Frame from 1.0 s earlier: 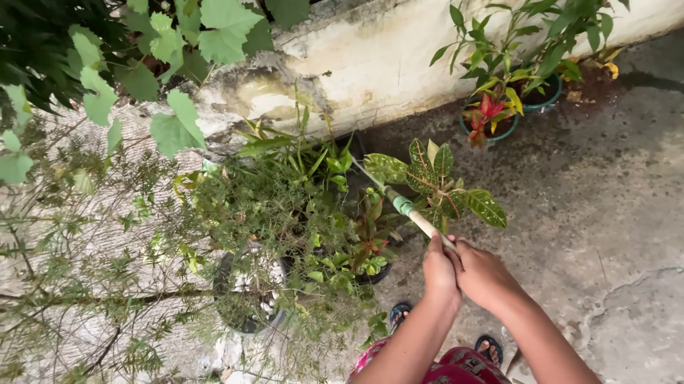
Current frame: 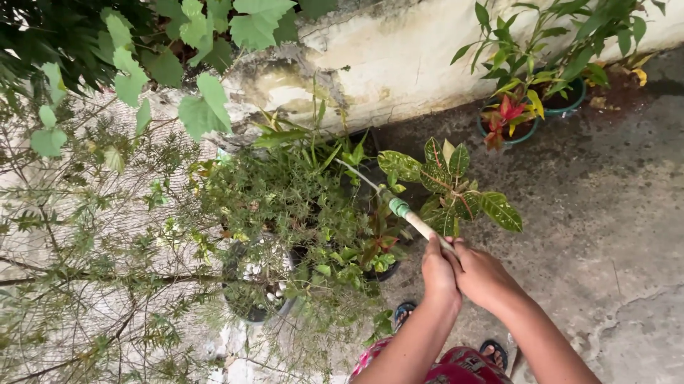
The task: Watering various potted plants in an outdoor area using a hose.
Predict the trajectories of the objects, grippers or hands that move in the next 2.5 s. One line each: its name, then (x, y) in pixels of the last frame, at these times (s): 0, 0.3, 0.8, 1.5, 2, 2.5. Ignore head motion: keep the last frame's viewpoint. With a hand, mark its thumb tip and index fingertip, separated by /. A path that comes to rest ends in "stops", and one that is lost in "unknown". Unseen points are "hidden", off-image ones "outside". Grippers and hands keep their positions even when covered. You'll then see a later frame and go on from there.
white garden hose with green nozzle: (415, 221) (408, 222) (400, 220) (390, 220) (391, 217) (405, 213)
left hand: (429, 236)/(448, 240) (423, 236)/(443, 239) (416, 235)/(435, 236) (407, 234)/(425, 233) (408, 233)/(426, 232) (418, 230)/(438, 231)
right hand: (452, 252)/(456, 248) (444, 249)/(447, 243) (438, 248)/(440, 244) (429, 250)/(430, 246) (429, 246)/(430, 237) (438, 242)/(441, 239)

